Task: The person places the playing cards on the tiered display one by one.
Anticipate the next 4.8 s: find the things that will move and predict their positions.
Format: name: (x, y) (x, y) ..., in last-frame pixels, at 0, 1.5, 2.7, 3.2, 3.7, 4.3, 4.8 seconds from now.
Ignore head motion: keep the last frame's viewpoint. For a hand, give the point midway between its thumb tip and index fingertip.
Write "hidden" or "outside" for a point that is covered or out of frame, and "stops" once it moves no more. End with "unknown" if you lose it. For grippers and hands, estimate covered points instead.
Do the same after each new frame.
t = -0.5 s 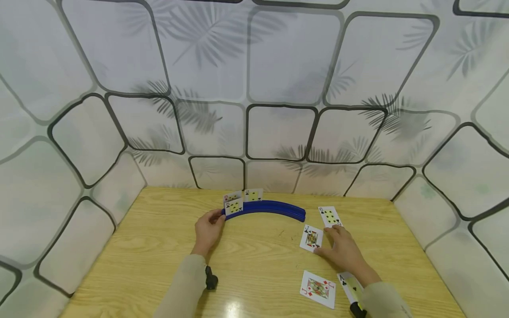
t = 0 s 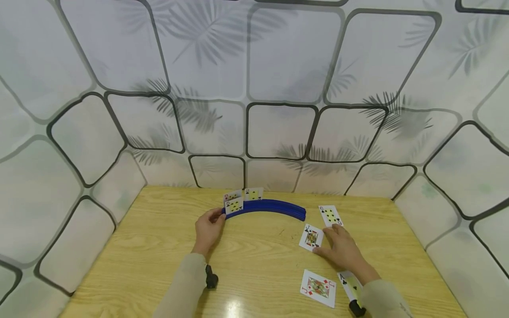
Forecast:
black jack playing card: (312, 238) (313, 240) (303, 227) (297, 223) (287, 217) (274, 212) (269, 209)
right hand: (318, 239) (317, 240) (310, 225) (305, 219) (294, 214) (280, 208) (274, 205)

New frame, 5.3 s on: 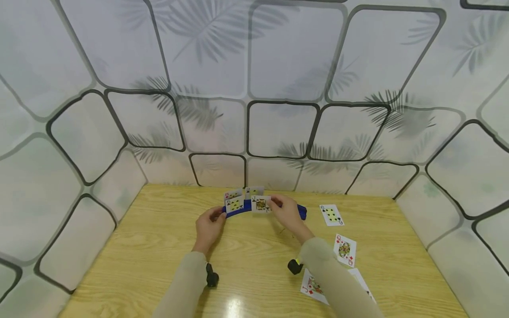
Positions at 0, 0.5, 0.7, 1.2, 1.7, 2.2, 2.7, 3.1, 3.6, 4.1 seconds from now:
right hand: (267, 200) (264, 196) (264, 196) (260, 194) (260, 196) (261, 197) (261, 196) (264, 196) (288, 194) (316, 194)

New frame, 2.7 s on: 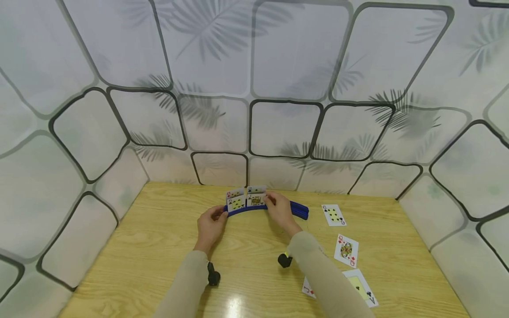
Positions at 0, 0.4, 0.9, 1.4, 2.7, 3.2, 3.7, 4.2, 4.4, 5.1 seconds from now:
right hand: (263, 195) (266, 196) (290, 193) (319, 194) (333, 208) (330, 210) stops

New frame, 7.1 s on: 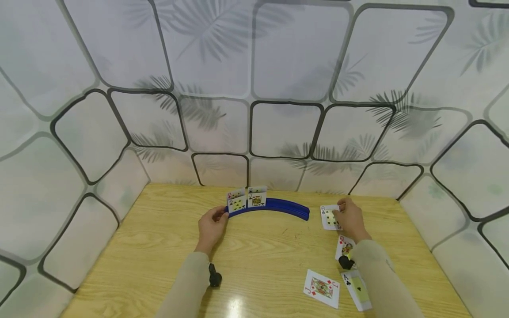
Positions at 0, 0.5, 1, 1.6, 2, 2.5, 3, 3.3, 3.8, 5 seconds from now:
nine of spades playing card: (332, 217) (329, 203) (322, 197) (308, 194) (299, 194) (289, 192) (284, 192) (281, 192) stops
right hand: (336, 207) (338, 194) (332, 189) (318, 188) (307, 189) (297, 188) (291, 187) stops

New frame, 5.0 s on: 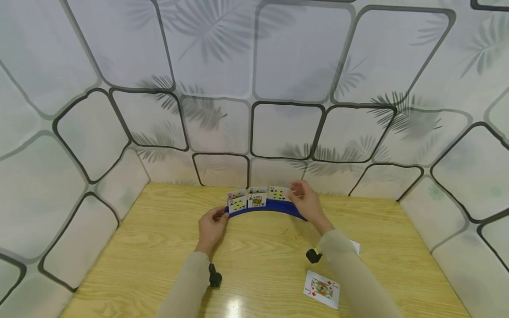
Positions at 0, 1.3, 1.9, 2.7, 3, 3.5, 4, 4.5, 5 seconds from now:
red queen playing card: (355, 247) (355, 247) (355, 247) (353, 256) (352, 256) (353, 255) (347, 239) (332, 228) (316, 221)
right hand: (290, 188) (342, 217) (353, 240) (350, 248) (351, 247) (353, 244) (349, 228) (334, 219) (318, 212)

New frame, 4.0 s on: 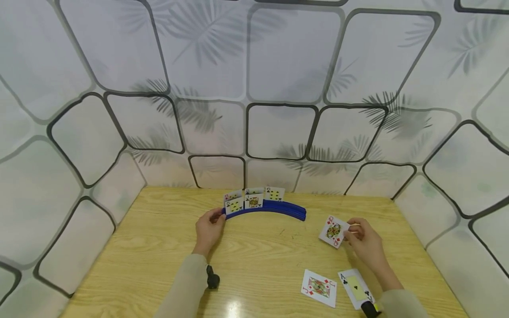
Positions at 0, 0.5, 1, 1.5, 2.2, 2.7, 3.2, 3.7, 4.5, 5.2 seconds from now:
red queen playing card: (334, 231) (320, 221) (305, 215) (293, 208) (278, 203) (275, 202) stops
right hand: (345, 227) (330, 218) (314, 211) (301, 205) (285, 200) (282, 199) (281, 200) (280, 201) (280, 201) (287, 201)

